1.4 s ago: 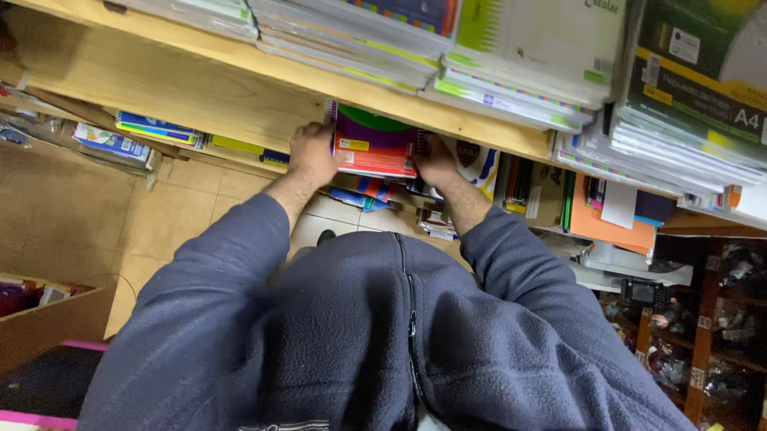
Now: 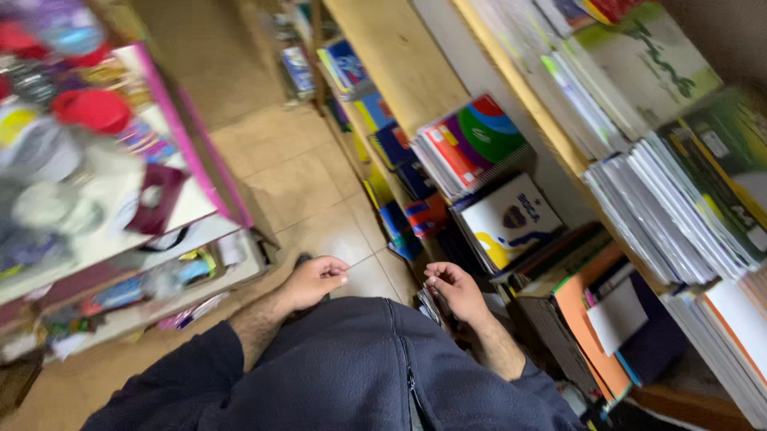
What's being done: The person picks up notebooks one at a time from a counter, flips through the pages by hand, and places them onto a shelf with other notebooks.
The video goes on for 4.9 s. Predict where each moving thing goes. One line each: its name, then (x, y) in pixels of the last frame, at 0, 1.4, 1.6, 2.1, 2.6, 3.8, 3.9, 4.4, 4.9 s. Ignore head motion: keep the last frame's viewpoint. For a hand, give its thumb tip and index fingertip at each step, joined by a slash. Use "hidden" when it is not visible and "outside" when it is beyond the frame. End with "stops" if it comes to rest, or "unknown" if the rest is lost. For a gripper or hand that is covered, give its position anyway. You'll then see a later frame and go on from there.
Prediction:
left hand: (344, 280)/(347, 266) outside outside outside outside outside outside outside outside
right hand: (431, 280)/(428, 267) outside outside outside outside outside outside outside outside

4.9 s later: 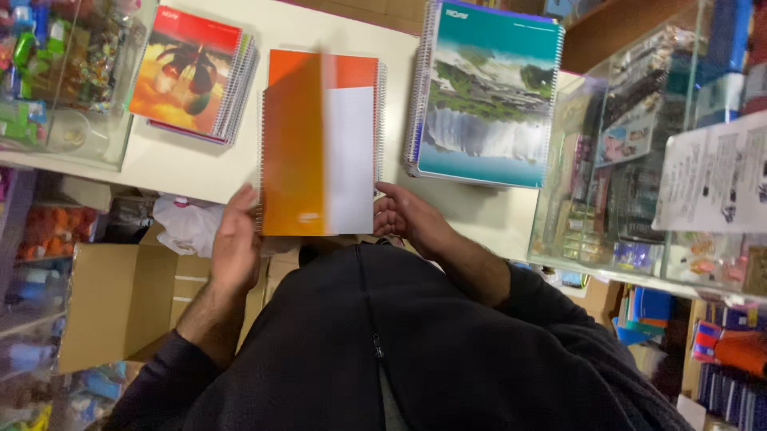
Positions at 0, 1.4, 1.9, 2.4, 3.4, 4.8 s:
orange-yellow glossy spiral notebook: (319, 156) (492, 113) (484, 113) stops
plain orange spiral notebook with label: (342, 69) (342, 69) (329, 128) (329, 135) (303, 127) (329, 114)
left hand: (243, 213)/(254, 193) (302, 191)/(295, 159) (292, 194)/(291, 174) (296, 201)/(289, 192) (240, 131)/(237, 124) (273, 178)/(280, 135)
right hand: (405, 198)/(379, 185) (527, 164)/(534, 160) (424, 221)/(427, 209) (369, 187)/(371, 194) (337, 200)/(347, 156) (372, 257)/(381, 190)

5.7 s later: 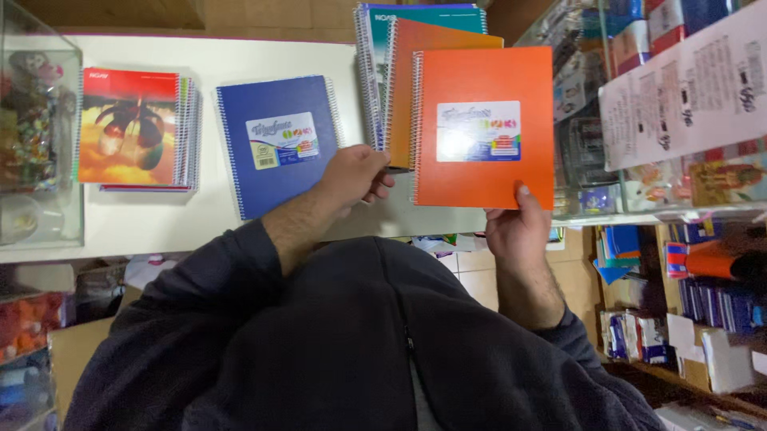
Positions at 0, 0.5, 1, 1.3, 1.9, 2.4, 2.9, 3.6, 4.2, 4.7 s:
orange-yellow glossy spiral notebook: (413, 66) (418, 116) (375, 163) stops
plain orange spiral notebook with label: (483, 128) (493, 105) (440, 114) stops
red Avon notebook with sunset picture: (128, 127) (128, 127) (128, 127) (128, 127) (129, 133) (145, 147) (152, 146) (170, 150) (193, 243) (297, 284)
green waterfall notebook with grey back: hidden hidden hidden hidden hidden hidden (54, 184) (72, 172) stops
left hand: (389, 155)/(386, 169) (371, 178)/(375, 180) (225, 195)/(222, 189) (110, 163)/(67, 181) (105, 170)/(81, 165) (112, 188)/(99, 177) (115, 197)/(114, 182) (160, 197)/(174, 201) (138, 234)/(114, 199) (235, 276)/(301, 234)
right hand: (518, 190)/(526, 177) (504, 191)/(523, 147) (402, 214)/(403, 164) (376, 239)/(376, 215) (323, 263)/(318, 255) (287, 259)/(278, 245) (276, 254)/(268, 240) (242, 214)/(232, 180) (238, 242)/(234, 222) (309, 334)/(285, 281)

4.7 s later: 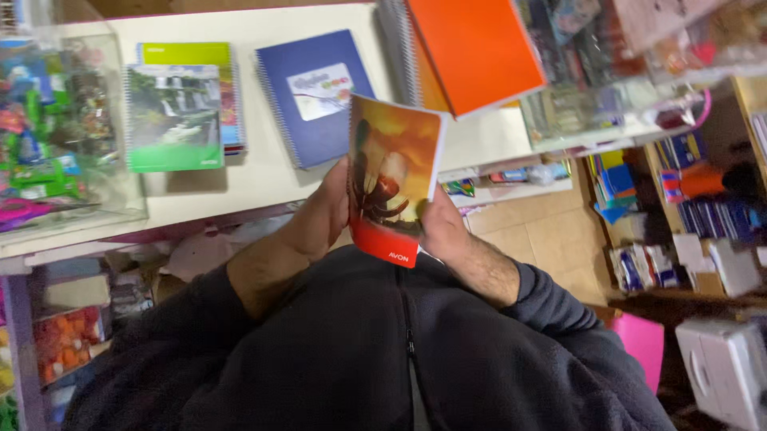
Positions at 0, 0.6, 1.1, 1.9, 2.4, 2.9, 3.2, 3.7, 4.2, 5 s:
red Avon notebook with sunset picture: (393, 180) (516, 283) (629, 353) (758, 250) outside (736, 91) (725, 79) (717, 91) (699, 83) (750, 73)
left hand: (354, 161)/(386, 138) (474, 282)/(489, 288) (611, 332)/(614, 320) (717, 227)/(715, 225) (755, 197)/(752, 196) (731, 96)/(727, 93) (716, 75)/(712, 71) (724, 80)/(712, 81) (747, 115)/(735, 119) outside
right hand: (429, 201)/(387, 173) (603, 351)/(572, 326) (718, 417)/(678, 374) outside outside outside outside outside outside outside

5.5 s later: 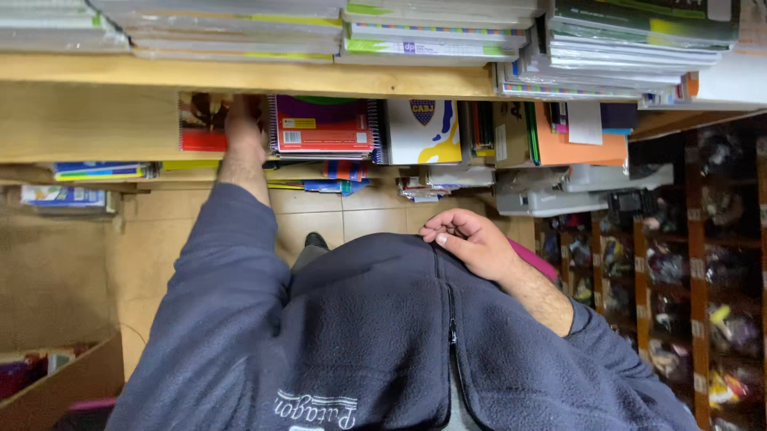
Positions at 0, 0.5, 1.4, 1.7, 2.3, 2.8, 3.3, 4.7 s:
red Avon notebook with sunset picture: (206, 122) (228, 123) stops
left hand: (244, 96)/(257, 99) (331, 246)/(345, 242) outside outside outside outside outside outside
right hand: (439, 239)/(428, 224) (491, 275)/(479, 269) outside outside outside outside outside outside

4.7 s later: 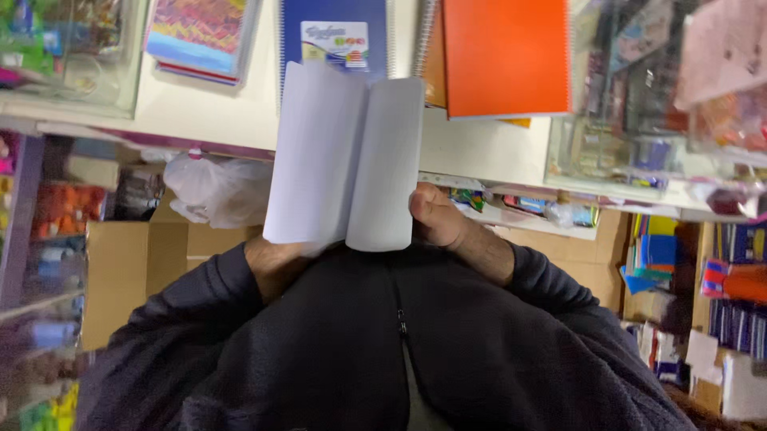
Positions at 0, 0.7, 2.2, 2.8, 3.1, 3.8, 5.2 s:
green waterfall notebook with grey back: (348, 158) (454, 297) outside outside outside outside outside
left hand: (328, 175)/(337, 152) (421, 282)/(430, 265) outside outside outside outside outside
right hand: (409, 201)/(392, 213) (454, 335)/(465, 317) outside outside outside outside outside

